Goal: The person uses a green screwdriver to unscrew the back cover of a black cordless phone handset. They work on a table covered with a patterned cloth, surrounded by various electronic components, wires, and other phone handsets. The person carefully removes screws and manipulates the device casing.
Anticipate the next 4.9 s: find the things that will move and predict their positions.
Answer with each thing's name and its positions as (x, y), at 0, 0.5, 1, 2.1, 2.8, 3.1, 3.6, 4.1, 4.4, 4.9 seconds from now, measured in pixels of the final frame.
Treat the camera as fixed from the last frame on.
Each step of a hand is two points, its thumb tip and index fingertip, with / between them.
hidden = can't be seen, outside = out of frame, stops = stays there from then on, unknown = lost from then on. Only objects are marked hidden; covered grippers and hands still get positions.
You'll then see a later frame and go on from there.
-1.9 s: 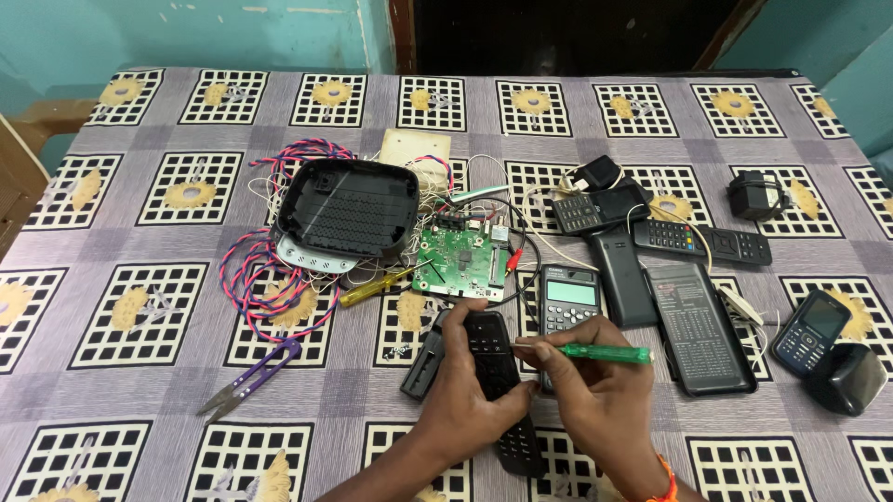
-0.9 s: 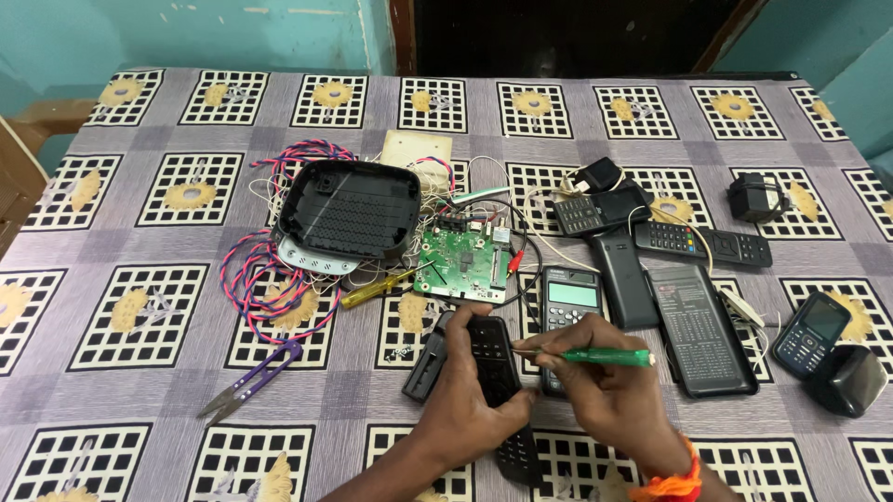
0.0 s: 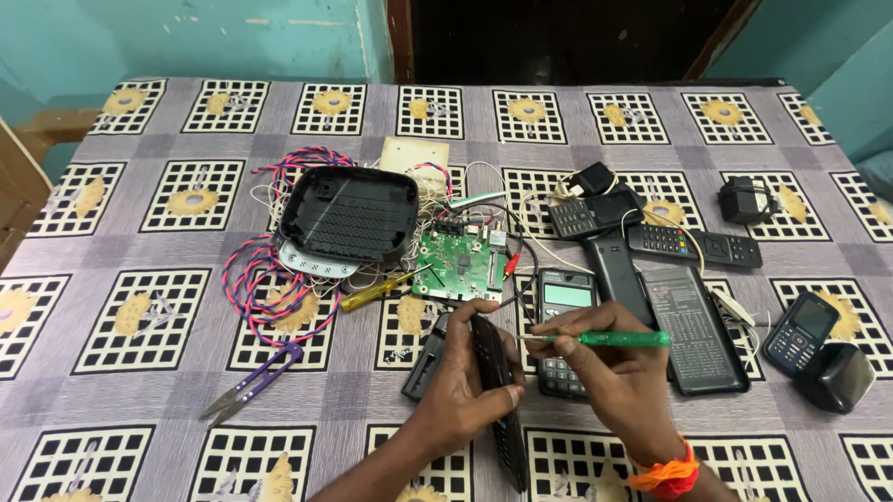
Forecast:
green screwdriver: (603, 339) (588, 367) (590, 364) (597, 353) (601, 365) (585, 374) (576, 385) (577, 384) (577, 391) (570, 375)
left hand: (513, 396)/(492, 302) (521, 396)/(501, 294) (522, 395)/(496, 305) (527, 402)/(505, 319) (521, 396)/(491, 310) (518, 392)/(490, 307) stops
right hand: (561, 338)/(565, 337) (544, 363)/(551, 356) (548, 360)/(555, 352) (553, 355)/(559, 354) (557, 364)/(564, 362) (544, 375)/(550, 369) (538, 377)/(540, 375) (545, 380)/(543, 374) (557, 384)/(542, 379) (532, 366)/(535, 365)

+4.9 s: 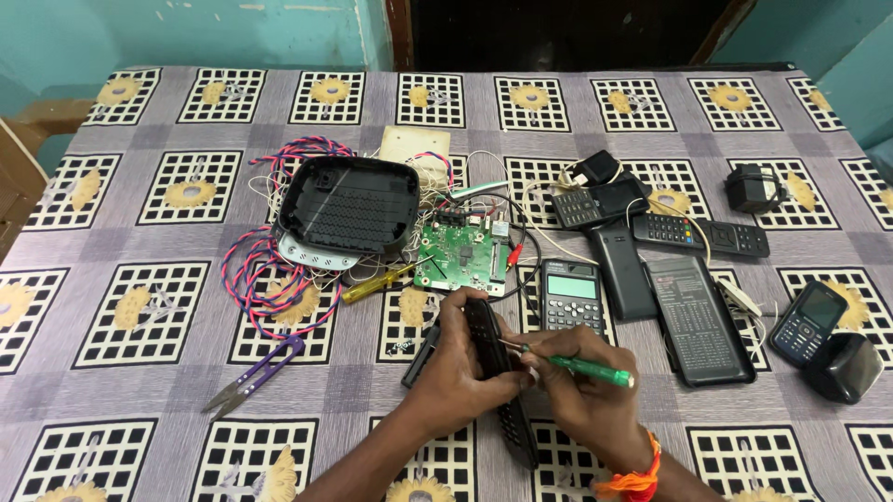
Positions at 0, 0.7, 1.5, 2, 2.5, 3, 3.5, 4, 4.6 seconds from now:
black remote-like handset: (501, 381) (496, 372) (475, 345) stops
green screwdriver: (572, 364) (582, 356) (565, 374) (569, 368) (573, 370) (571, 382) (573, 392) (575, 402) (571, 380)
left hand: (525, 380)/(485, 295) (491, 339)/(472, 288) (445, 301)/(439, 278) (455, 310)/(436, 283) (482, 330)/(442, 289) (489, 331)/(450, 293) (485, 333)/(448, 284) (487, 341)/(454, 285) (482, 337)/(448, 270)
right hand: (533, 356)/(537, 355) (542, 353)/(549, 346) (527, 377)/(530, 368) (530, 366)/(535, 359) (530, 369)/(535, 367) (526, 379)/(535, 373) (529, 376)/(546, 381) (544, 387)/(533, 384) (523, 374)/(536, 375)

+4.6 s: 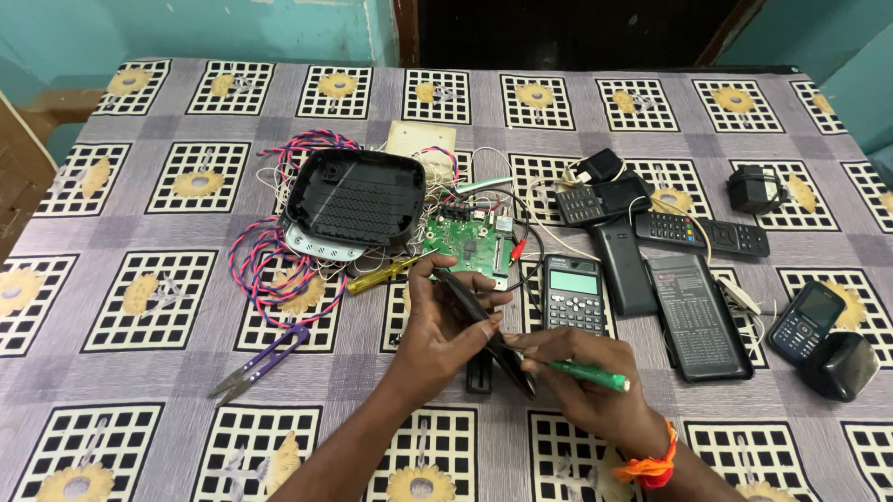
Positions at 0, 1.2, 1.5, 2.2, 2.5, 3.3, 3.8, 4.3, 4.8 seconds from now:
black remote-like handset: (484, 329) (489, 330) (490, 327) (494, 327) (478, 310) stops
green screwdriver: (575, 370) (574, 378) (571, 415) (593, 341) (598, 360) (575, 388) (580, 386) (575, 385) (571, 379)
left hand: (487, 326)/(454, 259) (497, 327)/(485, 291) (498, 327)/(486, 288) (497, 321)/(474, 262) (470, 300)/(444, 250) (482, 308)/(454, 258) (482, 309)/(455, 275) stops
right hand: (527, 363)/(540, 365) (528, 363)/(540, 361) (543, 393)/(530, 365) (552, 344)/(560, 341) (546, 356)/(556, 351) (526, 368)/(534, 365) (529, 364)/(531, 356) (526, 366)/(528, 355) (525, 352)/(525, 345)

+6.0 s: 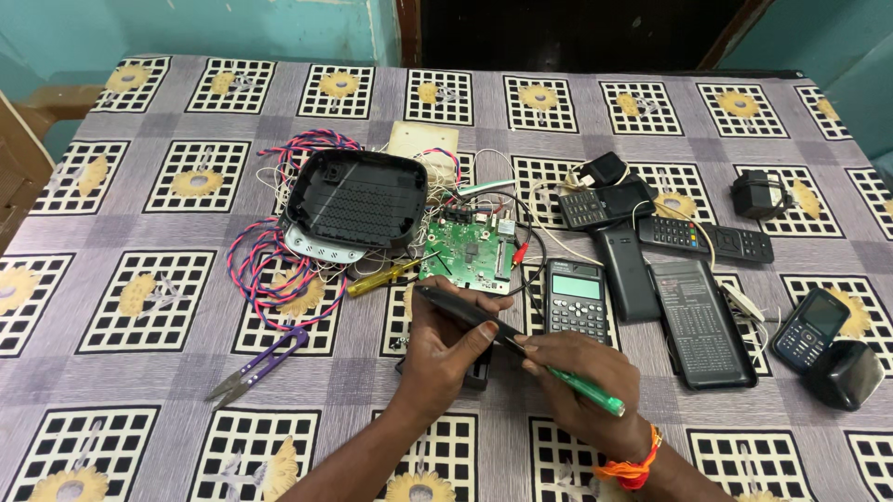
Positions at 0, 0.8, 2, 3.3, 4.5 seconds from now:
black remote-like handset: (477, 322) (482, 322) (428, 294) (414, 282) (420, 281)
green screwdriver: (576, 383) (580, 347) (561, 372) (518, 351) (511, 346)
left hand: (492, 326)/(462, 291) (493, 331)/(468, 287) (393, 263)/(382, 224) (379, 254)/(359, 224) (411, 261)/(365, 224)
right hand: (526, 362)/(533, 352) (538, 351)/(535, 342) (587, 364)/(545, 361) (533, 366)/(520, 348) (516, 361)/(511, 343)

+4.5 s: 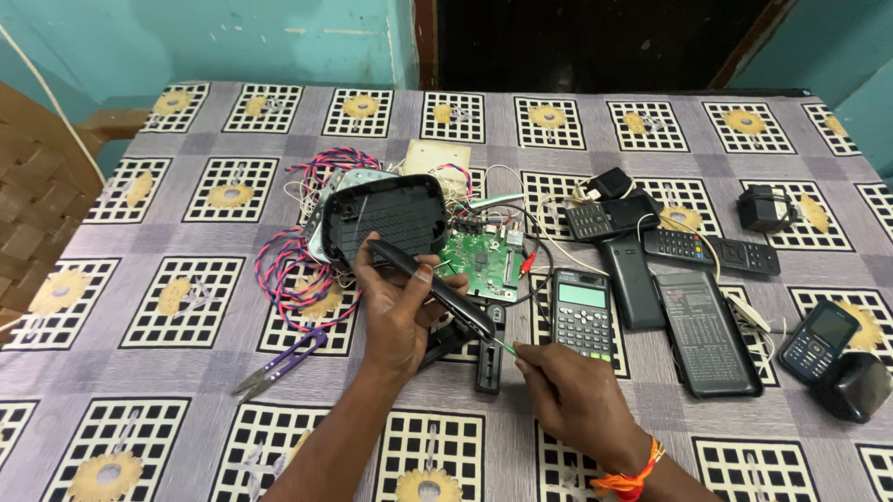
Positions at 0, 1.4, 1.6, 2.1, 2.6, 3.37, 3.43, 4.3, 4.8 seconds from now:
black remote-like handset: (433, 289) (473, 325) (485, 310) (489, 308) (488, 308) (484, 298) (483, 298) (474, 288) (459, 273)
green screwdriver: (519, 353) (535, 393) (553, 376) (556, 368) (558, 367) (552, 366) (551, 366) (543, 364) (536, 346)
left hand: (424, 269)/(381, 234) (496, 308)/(427, 256) (471, 294)/(429, 243) (483, 311)/(484, 278) (500, 331)/(486, 274) (517, 353)/(478, 264) (517, 352)/(476, 263) (515, 360)/(475, 268) (494, 340)/(441, 245)
right hand: (524, 367)/(520, 350) (511, 413)/(517, 346) (520, 392)/(526, 324) (532, 393)/(527, 330) (533, 389)/(524, 334) (535, 377)/(529, 335) (536, 377)/(528, 335) (527, 379)/(525, 332) (539, 354)/(528, 332)

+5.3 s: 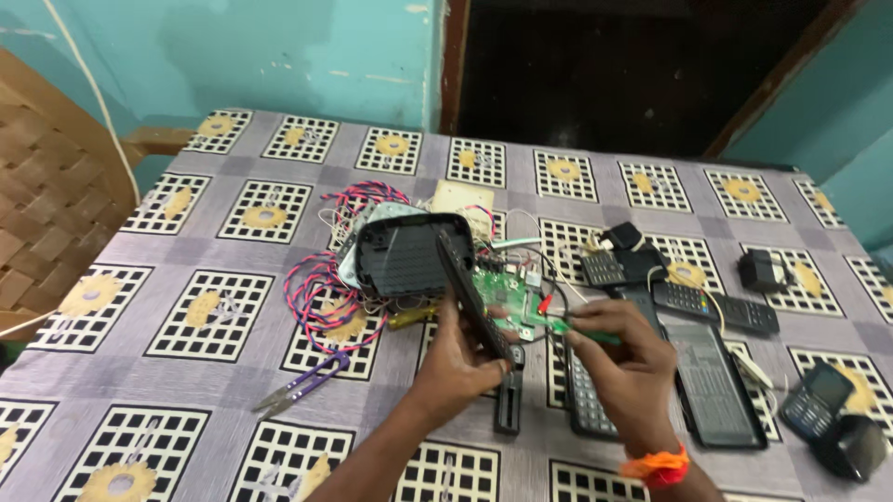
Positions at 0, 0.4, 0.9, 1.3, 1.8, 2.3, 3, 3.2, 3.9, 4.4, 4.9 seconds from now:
black remote-like handset: (473, 298) (476, 296) (483, 303) (487, 306) (488, 306) (486, 307) (498, 317) (499, 318) (505, 326) (508, 334) (513, 341)
green screwdriver: (575, 330) (583, 338) (574, 360) (570, 361) (554, 370) (551, 374) (554, 373) (555, 377) (570, 387) stops
left hand: (504, 363)/(459, 275) (506, 361)/(473, 272) (512, 371)/(470, 277) (515, 377)/(472, 277) (514, 381)/(471, 276) (514, 376)/(472, 278) (518, 363)/(492, 292) (517, 364)/(490, 292) (518, 371)/(498, 301) (521, 378)/(502, 310) (524, 384)/(507, 315)
right hand: (571, 336)/(577, 321) (589, 344)/(596, 325) (579, 367)/(590, 347) (575, 369)/(589, 350) (563, 373)/(571, 361) (567, 382)/(570, 377) (571, 384)/(579, 371) (563, 383)/(574, 386) (570, 392)/(588, 377) (567, 392)/(612, 374) (571, 390)/(604, 376)

